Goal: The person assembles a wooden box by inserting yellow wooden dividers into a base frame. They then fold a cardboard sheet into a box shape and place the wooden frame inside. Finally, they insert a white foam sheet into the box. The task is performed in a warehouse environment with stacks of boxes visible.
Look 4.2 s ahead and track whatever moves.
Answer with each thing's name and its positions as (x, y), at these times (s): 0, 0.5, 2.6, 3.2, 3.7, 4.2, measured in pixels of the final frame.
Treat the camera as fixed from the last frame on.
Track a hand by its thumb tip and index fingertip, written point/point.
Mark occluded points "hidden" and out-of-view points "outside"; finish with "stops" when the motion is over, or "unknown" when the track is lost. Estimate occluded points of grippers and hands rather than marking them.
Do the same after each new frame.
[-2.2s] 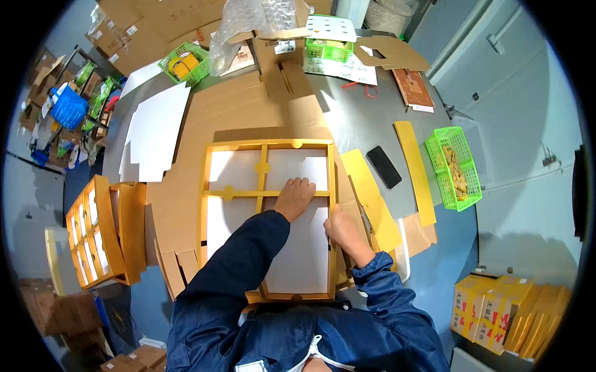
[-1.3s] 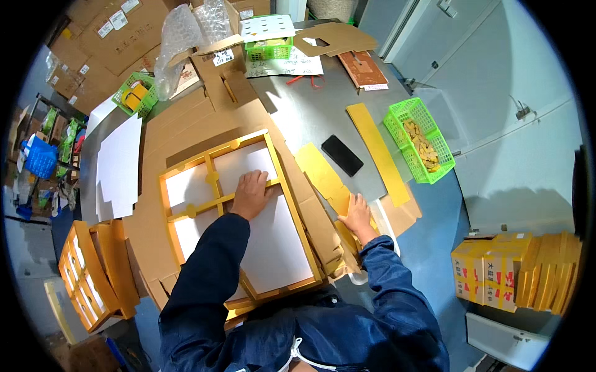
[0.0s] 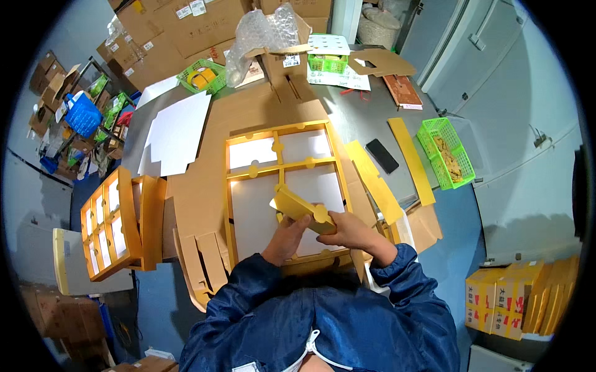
yellow cardboard divider strip: (307, 212) (281, 214) (283, 213) (287, 212) (291, 205) (291, 207)
left hand: (304, 212)/(311, 204) (250, 194)/(258, 189) (244, 234)/(237, 232) (275, 217)/(275, 212) (294, 220)/(286, 216) (293, 217)/(288, 217)
right hand: (320, 239)/(323, 218) (313, 249)/(320, 213) (257, 220)/(260, 216) (296, 218)/(304, 209) (297, 210)/(303, 206) (298, 210)/(302, 209)

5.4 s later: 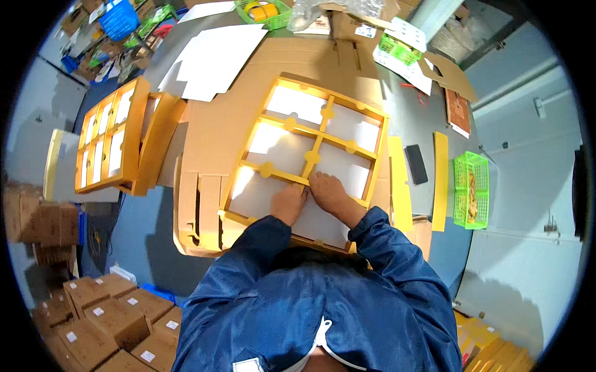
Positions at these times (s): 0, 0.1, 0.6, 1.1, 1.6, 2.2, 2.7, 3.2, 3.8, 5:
yellow compartment tray box: (305, 163) (308, 162) (312, 162) (324, 151) (311, 181) (312, 188) (312, 186) (313, 187) (310, 188) (310, 174)
yellow cardboard divider strip: (305, 182) (308, 183) (301, 182) (330, 157) (335, 183) (342, 185) (342, 184) (342, 189) (342, 191) (340, 170)
left hand: (307, 193)/(299, 188) (319, 192)/(312, 181) (346, 201)/(346, 199) (312, 161)/(310, 157) (311, 237)/(315, 226) (329, 185)/(328, 184) (332, 189)/(332, 185) (320, 126)/(322, 122) (320, 130)/(322, 127) (328, 180)/(329, 175)
right hand: (315, 186)/(317, 180) (340, 185)/(347, 167) (348, 230)/(355, 228) (390, 165)/(394, 159) (330, 190)/(341, 191) (340, 197)/(344, 200) (346, 195)/(350, 197) (337, 151)/(340, 152) (338, 155)/(339, 156) (350, 176)/(347, 172)

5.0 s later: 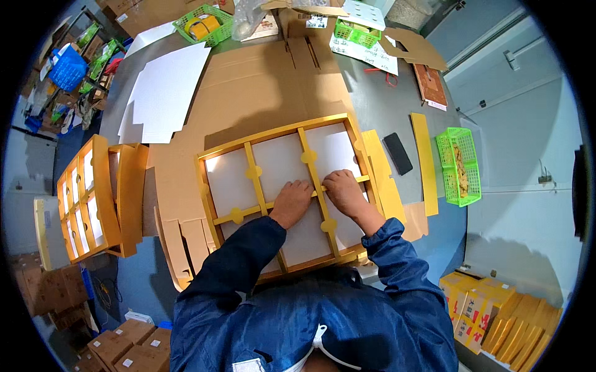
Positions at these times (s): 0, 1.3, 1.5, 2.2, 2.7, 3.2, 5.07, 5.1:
yellow compartment tray box: (289, 197) (288, 198) (289, 194) (180, 167) (93, 192) (86, 199) stops
large die-cut cardboard sheet with yellow underside: (265, 138) (265, 138) (265, 138) (265, 138) (253, 157) (271, 163) (282, 159) (284, 159)
left hand: (309, 198)/(309, 192) (246, 208)/(233, 192) (225, 244)/(221, 239) (145, 275)/(139, 256) (81, 258)/(77, 255) (72, 238)/(63, 232) (323, 185)/(322, 172) (336, 184)/(335, 172)
right hand: (330, 189)/(326, 185) (336, 206)/(342, 195) (376, 202)/(386, 190) (373, 187)/(367, 175) (373, 214)/(375, 207) (374, 207)/(379, 201) (374, 173)/(372, 168) (375, 174)/(373, 168)

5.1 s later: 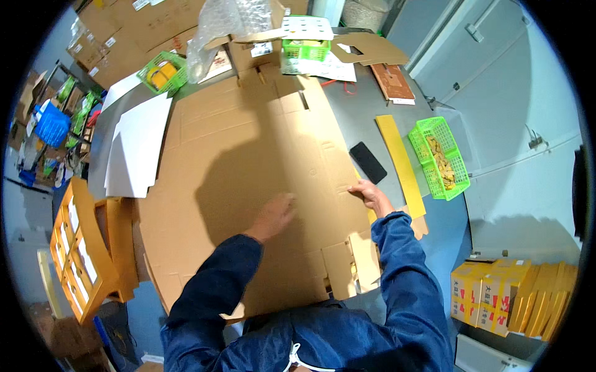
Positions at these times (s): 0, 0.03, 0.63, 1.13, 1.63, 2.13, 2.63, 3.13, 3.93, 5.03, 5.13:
large die-cut cardboard sheet with yellow underside: (256, 191) (257, 191) (262, 181) (260, 178) (247, 174) (223, 181) (219, 184) (207, 176) (207, 189) (243, 207) (238, 206)
small cardboard scraps: hidden hidden hidden (339, 149) (262, 166) (249, 167) (251, 163) (242, 160) (242, 158) (208, 273) (216, 282)
left hand: (293, 211)/(290, 198) (306, 208)/(303, 196) (333, 182)/(333, 174) (336, 155)/(333, 149) (261, 158)/(270, 163) (240, 159)/(253, 155) (239, 157)/(252, 149) (232, 157)/(244, 148) (233, 155)/(245, 147) (200, 267)/(208, 262) (205, 277)/(212, 272)
right hand: (349, 188)/(346, 183) (349, 189)/(347, 183) (335, 152)/(331, 149) (340, 151)/(335, 143) (320, 115)/(321, 106) (239, 91)/(242, 85) (241, 93)/(243, 87) (235, 91)/(237, 87) (245, 125)/(236, 120) (287, 297)/(286, 289) (286, 296)/(285, 289)

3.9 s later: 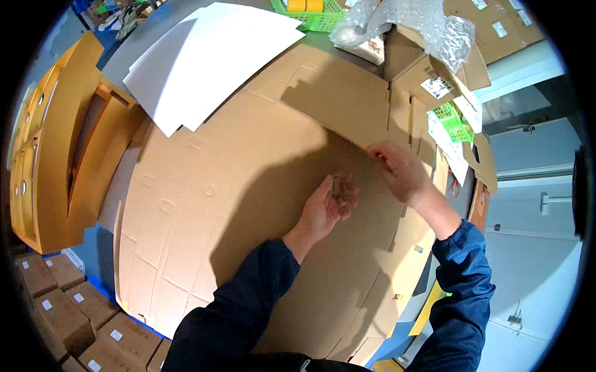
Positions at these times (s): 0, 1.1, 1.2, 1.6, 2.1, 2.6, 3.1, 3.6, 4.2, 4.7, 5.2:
large die-cut cardboard sheet with yellow underside: (272, 205) (278, 221) (275, 217) (277, 221) (276, 232) (283, 242) (286, 242) (301, 235) (300, 228) (312, 254) (312, 254)
small cardboard scraps: (336, 191) (197, 291) (199, 301) (219, 318) (269, 324) (271, 329) (241, 288) (210, 236) (285, 278) (343, 303) (458, 329)
left hand: (328, 178)/(349, 180) (191, 280)/(204, 279) (189, 290)/(201, 288) (215, 314)/(224, 309) (163, 189)/(150, 178) (175, 232)/(181, 230) (174, 241)/(187, 241) (189, 183)/(198, 179) (191, 178)/(203, 175) (182, 157)/(186, 153) (208, 279)/(213, 273)
right hand: (382, 167)/(376, 149) (267, 349)/(271, 342) (267, 348)/(271, 342) (268, 340)/(270, 337) (272, 309)/(266, 316) (265, 324)/(267, 329) (184, 252)/(191, 239) (207, 228)/(207, 231) (204, 174)/(207, 173) (361, 292)/(353, 291) (468, 328)/(464, 321)

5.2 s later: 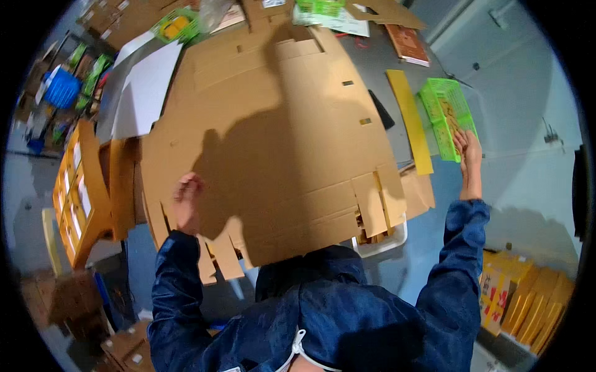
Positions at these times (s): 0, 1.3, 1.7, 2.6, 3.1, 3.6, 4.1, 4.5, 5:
large die-cut cardboard sheet with yellow underside: (270, 149) (270, 149) (265, 143) (248, 153) (246, 155) (256, 154) (274, 145) (281, 145) (278, 149)
left hand: (192, 189)/(193, 183) (278, 267)/(288, 264) (277, 201)/(269, 185) (305, 139)/(305, 136) (292, 157)/(280, 146) (183, 183)/(183, 183) (244, 159)/(220, 142) (257, 161)/(231, 142) (245, 152)/(210, 148)
right hand: (465, 129)/(459, 128) (424, 126)/(423, 121) (386, 125)/(392, 120) (315, 161)/(332, 140) (340, 147)/(349, 136) (345, 144)/(351, 135) (344, 146)/(347, 133) (342, 146)/(344, 134) (338, 147)/(342, 136)

